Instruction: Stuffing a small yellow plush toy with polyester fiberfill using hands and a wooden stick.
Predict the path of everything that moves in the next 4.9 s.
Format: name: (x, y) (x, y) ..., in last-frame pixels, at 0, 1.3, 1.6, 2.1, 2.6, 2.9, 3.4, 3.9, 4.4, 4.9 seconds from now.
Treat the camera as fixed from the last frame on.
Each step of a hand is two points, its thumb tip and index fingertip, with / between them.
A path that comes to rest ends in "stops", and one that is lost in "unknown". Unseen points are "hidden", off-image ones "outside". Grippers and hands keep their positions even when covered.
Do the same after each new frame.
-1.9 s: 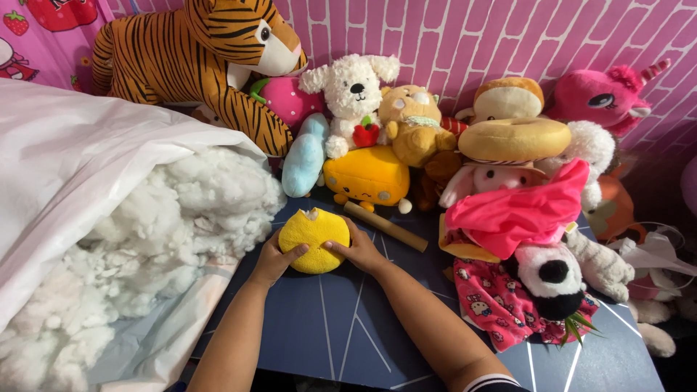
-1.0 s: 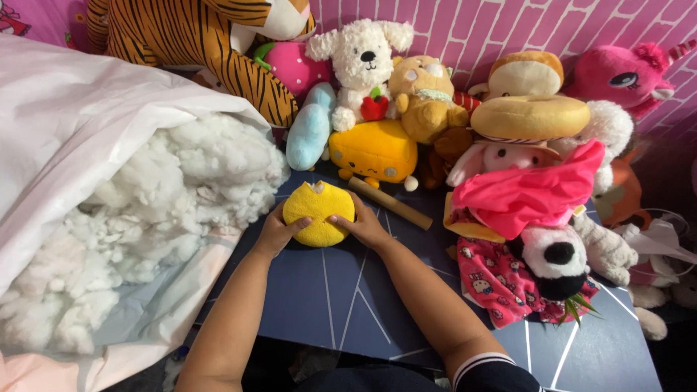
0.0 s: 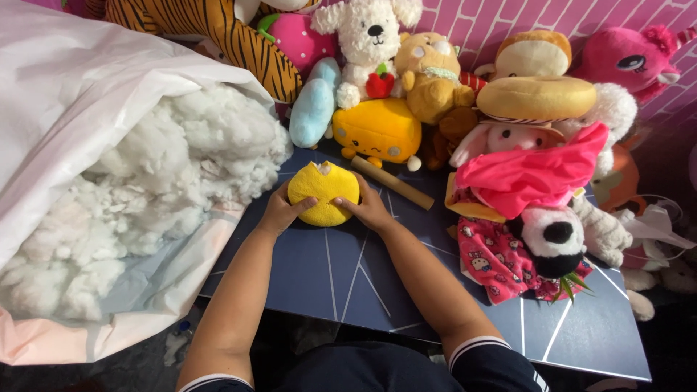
small round yellow plush toy: (323, 194) (327, 197) (325, 196) (328, 198) (327, 201) (323, 204) (299, 221) (228, 272) (237, 259) (308, 225)
small clump of white fiberfill: hidden hidden hidden hidden hidden hidden hidden hidden (266, 182) (337, 194)
left hand: (322, 201)/(308, 178) (323, 208)/(312, 180) (323, 207)/(310, 179) (325, 212)/(315, 185) (327, 216)/(312, 178) (318, 213)/(310, 180) (297, 217)/(283, 205) (216, 284)/(195, 259) (227, 270)/(209, 245) (307, 221)/(303, 194)
right hand: (333, 199)/(343, 169) (337, 203)/(346, 171) (335, 202)/(345, 171) (338, 202)/(345, 167) (338, 210)/(345, 178) (350, 204)/(351, 161) (303, 223)/(302, 186) (175, 219)/(182, 156) (259, 189)/(252, 170) (350, 214)/(355, 206)

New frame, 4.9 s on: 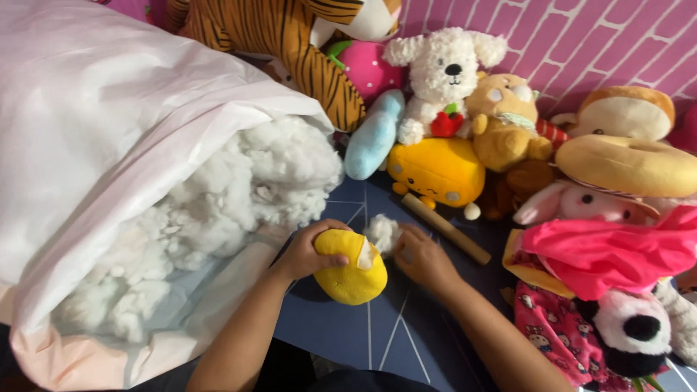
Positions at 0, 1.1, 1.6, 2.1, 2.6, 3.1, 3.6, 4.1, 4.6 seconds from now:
small round yellow plush toy: (351, 267) (362, 289) (366, 285) (372, 301) (368, 298) (365, 297) (376, 273) (370, 268) (378, 273)
small clump of white fiberfill: (382, 233) (402, 222) (406, 220) (395, 223) (394, 221) (402, 225) (472, 205) (433, 214) (430, 222)
left hand: (351, 263)/(349, 232) (376, 268)/(375, 258) (372, 263)/(372, 252) (379, 279)/(383, 266) (383, 271)/(380, 265) (384, 266)/(374, 267) (377, 257)/(370, 240) (372, 253)/(363, 237) (378, 285)/(378, 241)
right hand: (393, 256)/(400, 249) (386, 254)/(402, 239) (394, 264)/(380, 236) (394, 263)/(388, 221) (403, 259)/(390, 213) (428, 237)/(432, 206) (466, 225)/(506, 212) (386, 266)/(384, 259) (402, 261)/(395, 230)

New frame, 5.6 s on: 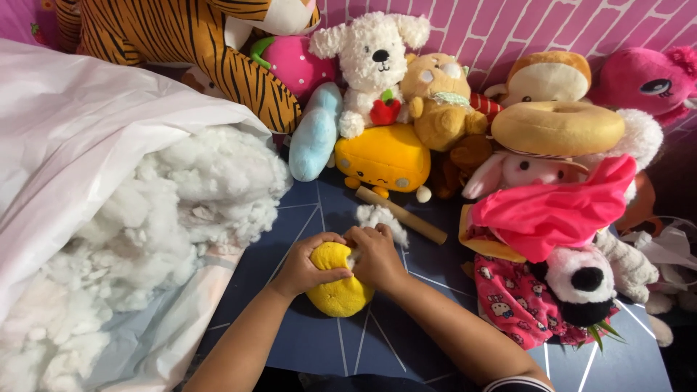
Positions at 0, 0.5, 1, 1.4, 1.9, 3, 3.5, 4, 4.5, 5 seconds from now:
small round yellow plush toy: (339, 280) (318, 265) (314, 266) (333, 264) (337, 269) (345, 268) (345, 265) (342, 263) stops
light brown wooden stick: (401, 215) (401, 215) (398, 213) (495, 197) (418, 235) (385, 247) (379, 238) (379, 232) (376, 228) (377, 225)
small clump of white fiberfill: (380, 223) (377, 229) (402, 251) stops
left hand: (353, 277)/(344, 243) (319, 248)/(309, 229) (316, 254)/(307, 228) (333, 259)/(322, 232) (337, 267)/(324, 239) (345, 290)/(337, 240) (342, 288)/(332, 237) (341, 284)/(327, 234) (339, 281)/(326, 232) (338, 278)/(324, 231)
right hand: (353, 260)/(347, 246) (380, 222)/(380, 220) (396, 210)/(396, 196) (469, 182)/(473, 196) (382, 231)/(394, 242) (365, 236)/(385, 228) (363, 216)/(375, 220) (367, 205)/(377, 213) (364, 201)/(375, 213) (358, 202)/(369, 206)

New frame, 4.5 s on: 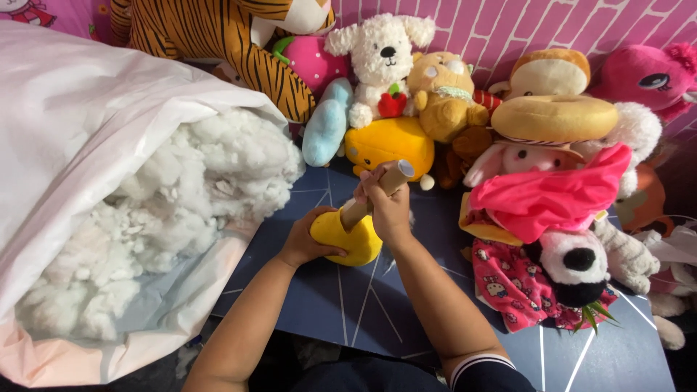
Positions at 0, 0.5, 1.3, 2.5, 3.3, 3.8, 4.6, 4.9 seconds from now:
right hand: (366, 172)/(375, 181) (361, 173)/(371, 176) (363, 172)/(371, 175) (366, 172)/(375, 176) (361, 184)/(375, 185) (357, 184)/(371, 188) (355, 186)/(367, 189) (350, 189)/(361, 192)

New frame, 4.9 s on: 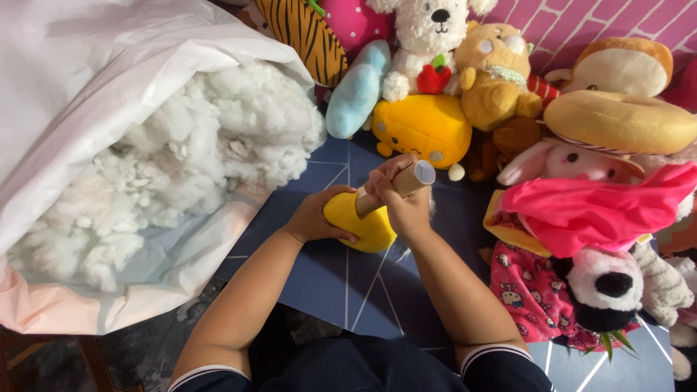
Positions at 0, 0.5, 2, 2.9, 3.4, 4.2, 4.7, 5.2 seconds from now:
light brown wooden stick: (394, 188) (394, 188) (389, 187) (401, 189) (402, 191) (413, 192) (396, 193) (394, 190)
right hand: (375, 173)/(387, 178) (372, 175)/(386, 178) (365, 173)/(380, 177) (386, 170)/(398, 177) (387, 171)/(399, 178) (401, 175)/(421, 173) (382, 176)/(391, 174) (380, 172)/(389, 179)

